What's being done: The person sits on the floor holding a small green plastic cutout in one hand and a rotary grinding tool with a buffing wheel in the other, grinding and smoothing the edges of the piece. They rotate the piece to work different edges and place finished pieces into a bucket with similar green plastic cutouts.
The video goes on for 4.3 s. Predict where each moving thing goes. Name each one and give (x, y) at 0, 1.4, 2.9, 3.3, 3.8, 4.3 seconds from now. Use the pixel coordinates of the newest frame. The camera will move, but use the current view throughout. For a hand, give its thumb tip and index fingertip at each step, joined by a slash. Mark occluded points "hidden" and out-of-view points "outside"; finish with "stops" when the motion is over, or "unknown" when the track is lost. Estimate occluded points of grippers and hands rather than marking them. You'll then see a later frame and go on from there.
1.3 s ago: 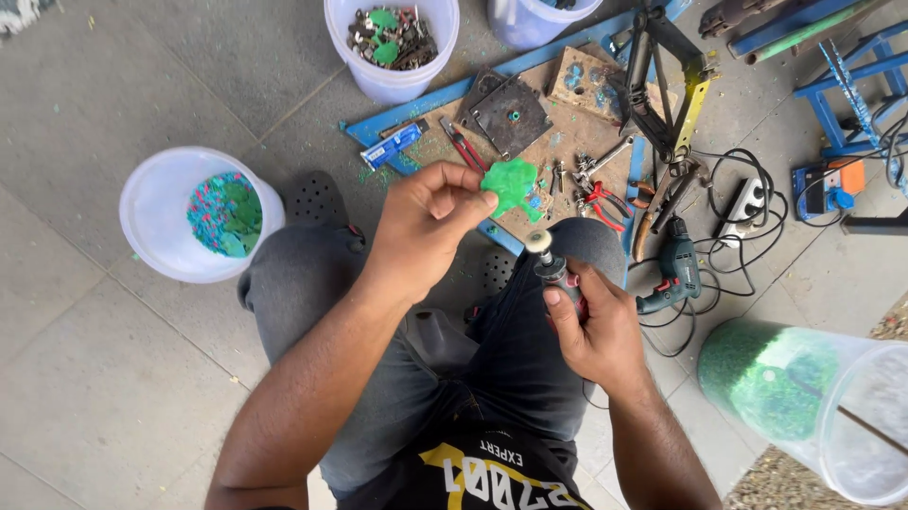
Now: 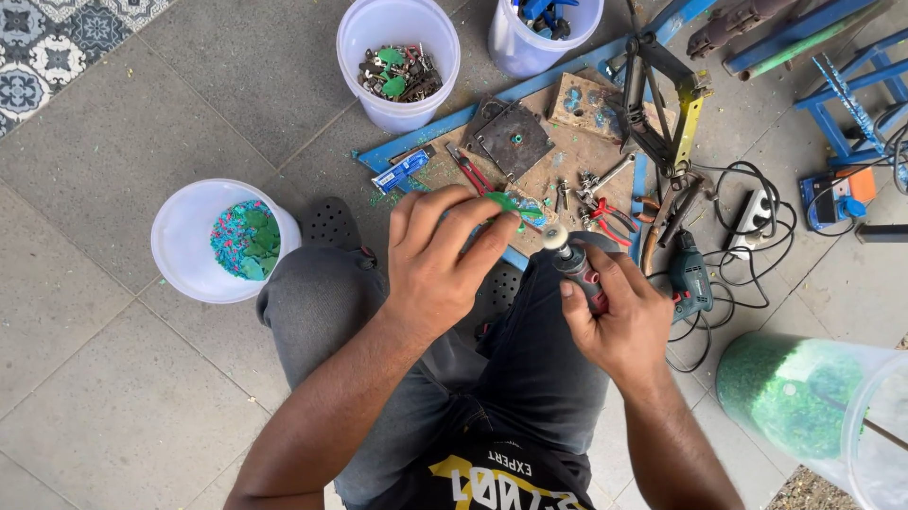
green leaf-shaped plastic cutout: (508, 204) (523, 233) (525, 225) (528, 226) stops

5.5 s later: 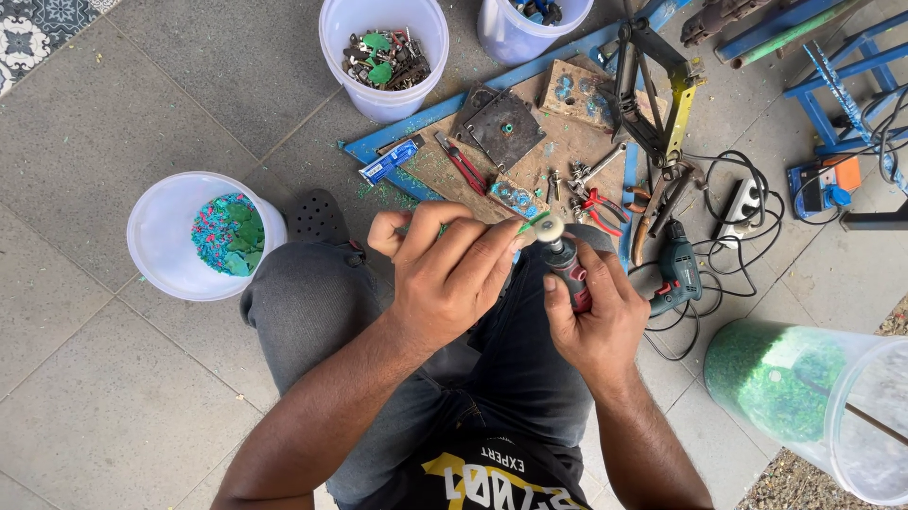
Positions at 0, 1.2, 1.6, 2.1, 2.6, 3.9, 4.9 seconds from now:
green leaf-shaped plastic cutout: (529, 224) (528, 227) (512, 229) stops
left hand: (511, 241)/(514, 217) (510, 239)/(516, 218) (505, 230)/(505, 212) (505, 232)/(504, 211) (505, 235)/(508, 212) (502, 223)/(495, 207) (498, 225)/(492, 211)

